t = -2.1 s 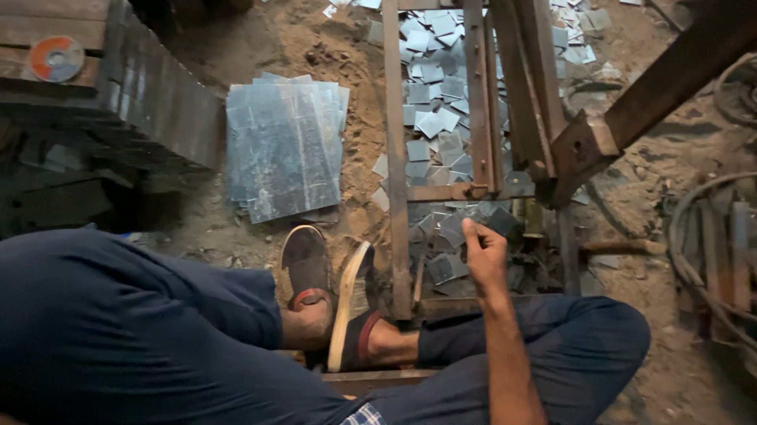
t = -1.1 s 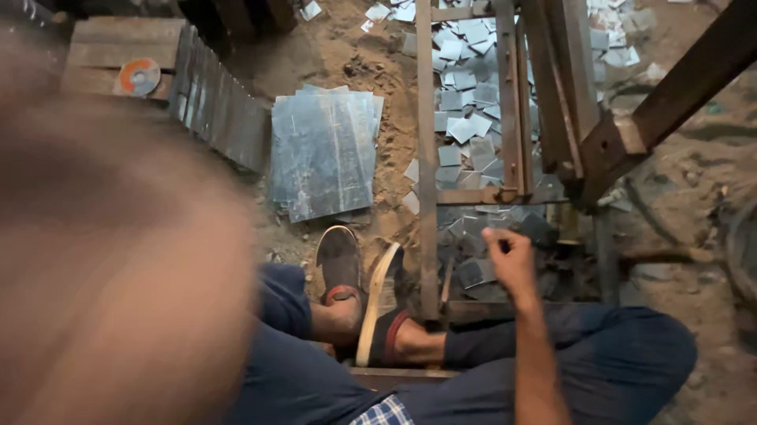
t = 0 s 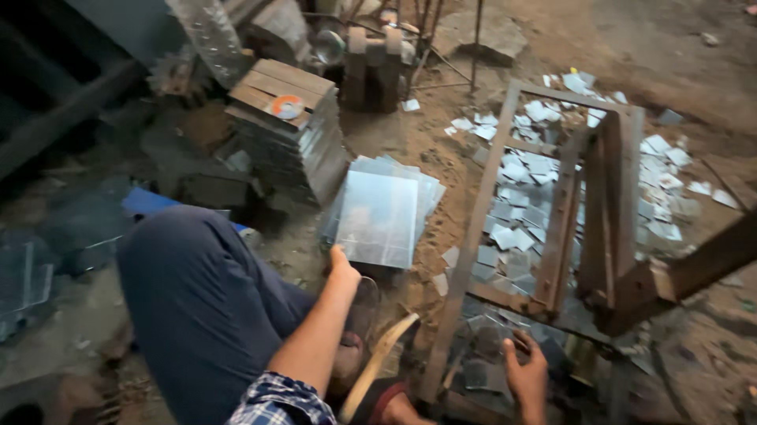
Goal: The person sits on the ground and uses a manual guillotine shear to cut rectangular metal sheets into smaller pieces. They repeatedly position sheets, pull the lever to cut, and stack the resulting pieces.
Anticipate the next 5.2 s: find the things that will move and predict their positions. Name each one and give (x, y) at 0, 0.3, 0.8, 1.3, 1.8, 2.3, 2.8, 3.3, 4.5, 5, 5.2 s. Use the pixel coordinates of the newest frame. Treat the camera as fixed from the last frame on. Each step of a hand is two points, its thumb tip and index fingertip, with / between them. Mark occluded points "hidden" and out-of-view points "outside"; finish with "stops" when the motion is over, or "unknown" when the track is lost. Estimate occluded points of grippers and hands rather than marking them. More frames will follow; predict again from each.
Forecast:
rectangular metal sheet: (377, 220) (390, 208) (451, 261) (462, 269) stops
left hand: (345, 231)/(347, 234) (359, 224)/(352, 221) (417, 281)/(408, 272) (417, 272)/(413, 275) (357, 81)/(369, 72) (296, 86)/(309, 73) (290, 91)/(310, 77) (295, 96)/(323, 85) (402, 163)/(393, 163) (420, 255)/(403, 254) (430, 264)/(426, 272)
right hand: (506, 337)/(515, 327) (503, 332)/(507, 322) (534, 348)/(534, 342) (512, 321)/(511, 314) (502, 307)/(506, 299) (510, 318)/(516, 309) (506, 320)/(516, 310) (504, 312)/(515, 301) (485, 326)/(480, 333) (487, 322)/(482, 322) (488, 322)/(486, 319)

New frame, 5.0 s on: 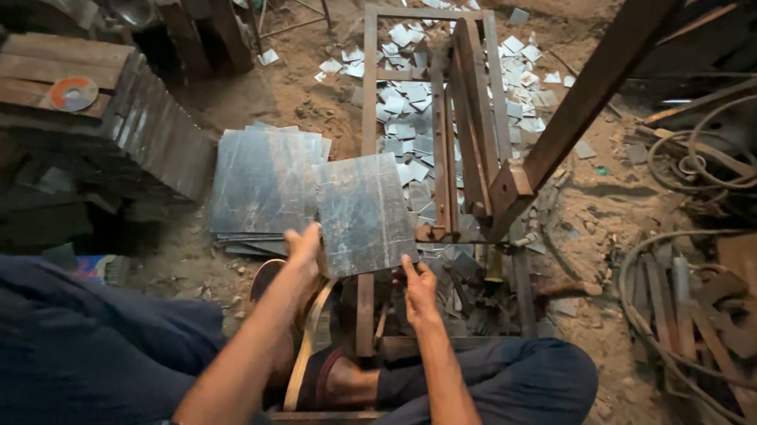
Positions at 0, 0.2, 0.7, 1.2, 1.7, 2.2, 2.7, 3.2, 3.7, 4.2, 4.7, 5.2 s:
rectangular metal sheet: (363, 215) (365, 214) (382, 197) (423, 214) (420, 190) (420, 170) (418, 164) (413, 159) stops
rusty shear lever handle: (591, 83) (591, 83) (591, 83) (591, 83) (591, 83) outside (610, 56) (583, 80) (589, 72) (591, 65) (599, 54) (610, 40)
left hand: (320, 215)/(304, 219) (333, 221)/(333, 229) (349, 204)/(350, 198) (398, 216)/(396, 209) (409, 191)/(409, 184) (408, 165)/(411, 163) (404, 162)/(404, 163) (403, 156)/(401, 154) stops
right hand: (403, 257)/(399, 258) (403, 256)/(401, 254) (421, 264)/(419, 262) (467, 277)/(466, 272) (622, 242)/(657, 198) (695, 42)/(599, 74) (684, 35)/(590, 71) (655, 23)/(570, 54) (662, 24)/(566, 55) (666, 23)/(573, 55) (675, 30)/(577, 56) (686, 19)/(579, 56)

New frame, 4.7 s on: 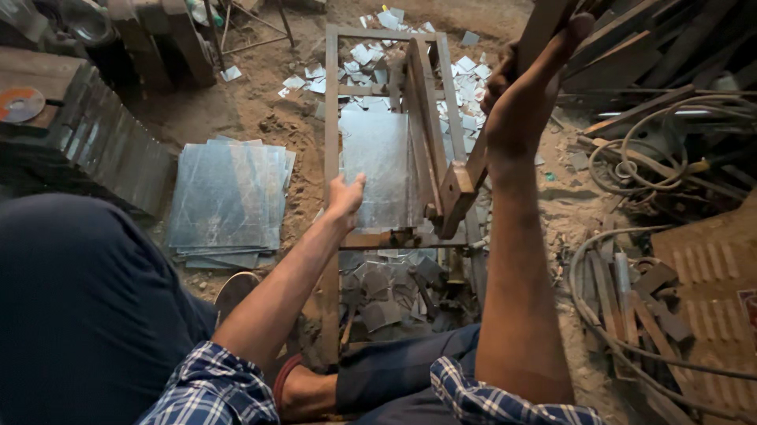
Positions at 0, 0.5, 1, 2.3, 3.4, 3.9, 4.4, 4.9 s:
rectangular metal sheet: (378, 170) (378, 168) (383, 166) (387, 167) (420, 165) (419, 166) stops
rusty shear lever handle: (523, 65) (529, 52) (532, 53) (548, 307) (528, 51) (520, 36) (519, 52) (522, 54)
left hand: (366, 171)/(362, 169) (367, 168)/(361, 165) (367, 170)/(361, 168) (377, 171)/(363, 169) (405, 172)/(403, 179) (403, 170)/(401, 176) stops
right hand: (584, 45)/(511, 69) (591, 36)/(512, 69) (585, 46)/(514, 77) outside/(644, 286) outside outside outside outside

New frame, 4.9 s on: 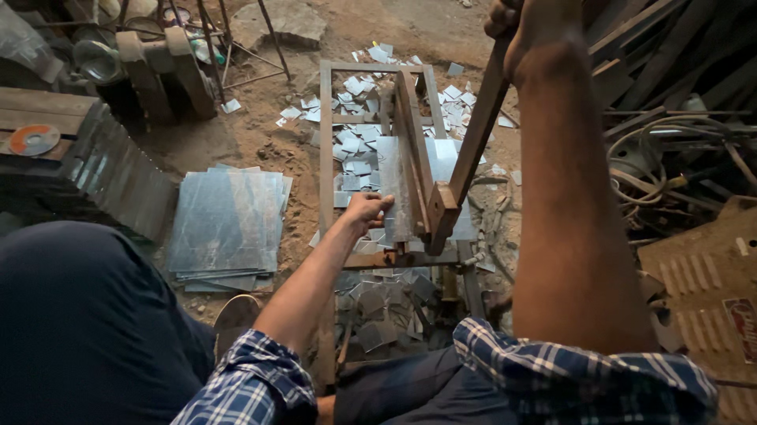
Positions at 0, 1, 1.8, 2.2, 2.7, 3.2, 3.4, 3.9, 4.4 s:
rectangular metal sheet: (405, 189) (411, 188) (408, 186) (388, 222) (353, 206) (361, 189) (358, 178) (358, 166) (358, 166)
rusty shear lever handle: (493, 89) (574, 241) (496, 135) (488, 126) (488, 117) (486, 125) (486, 131) (483, 126) (481, 124)
left hand: (396, 193)/(391, 197) (404, 194)/(395, 200) (404, 197)/(400, 206) (367, 210)/(363, 213) (271, 200)/(304, 195) (332, 198)/(328, 194) (332, 183)/(328, 177) (332, 168)/(329, 163) (332, 168)/(329, 162)
right hand: outside (741, 211)/(667, 256) (557, 50)/(521, 88) (563, 39)/(507, 81) (563, 39)/(512, 71) (557, 42)/(508, 87) (551, 49)/(505, 86) (546, 43)/(503, 88) (541, 51)/(499, 94)

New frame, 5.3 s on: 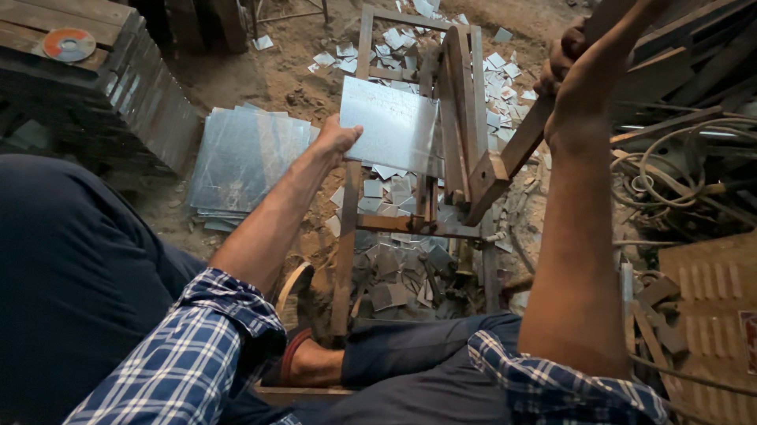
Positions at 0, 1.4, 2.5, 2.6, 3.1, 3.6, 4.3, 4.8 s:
rectangular metal sheet: (392, 126) (393, 128) (394, 132) (395, 131) (394, 138) (444, 150) (466, 142) (481, 143)
rusty shear lever handle: (556, 97) (556, 96) (552, 337) (546, 326) (583, 100) (574, 87) (565, 94) (558, 340)
left hand: (367, 122)/(365, 116) (367, 128)/(364, 123) (372, 126)/(366, 119) (373, 129)/(369, 120) (360, 142)/(362, 144) (428, 152)/(427, 152) (431, 138)/(428, 140) (438, 141)/(430, 141)
right hand: (665, 9)/(589, 46) (666, 24)/(590, 56) (685, 274)/(593, 285) (644, 327)/(578, 335) (739, 25)/(651, 57) outside/(626, 47) outside/(619, 51) (675, 365)/(592, 350)

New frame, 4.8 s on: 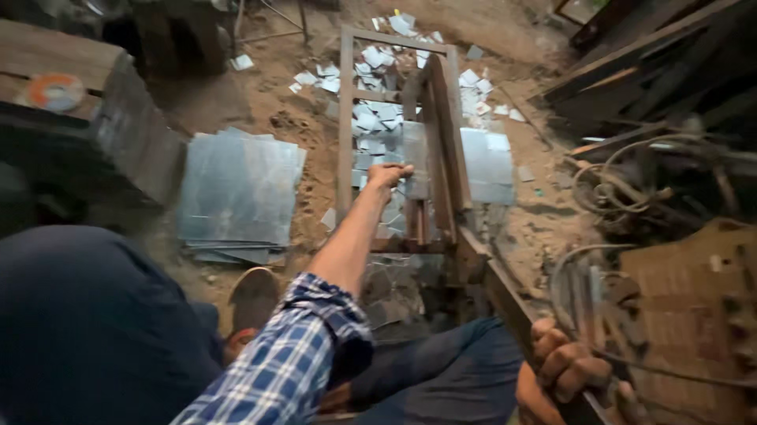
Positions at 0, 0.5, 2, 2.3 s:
rectangular metal sheet: (461, 164) (464, 164) (387, 197) (388, 197)
rusty shear lever handle: (544, 354) (543, 347) (561, 103) (557, 110)
left hand: (421, 163)/(414, 162) (422, 162)/(412, 166) (351, 185)/(361, 166) (370, 186)/(363, 179)
right hand: (641, 373)/(573, 361) (655, 378)/(576, 365) (651, 29)/(593, 72) (659, 30)/(596, 76)

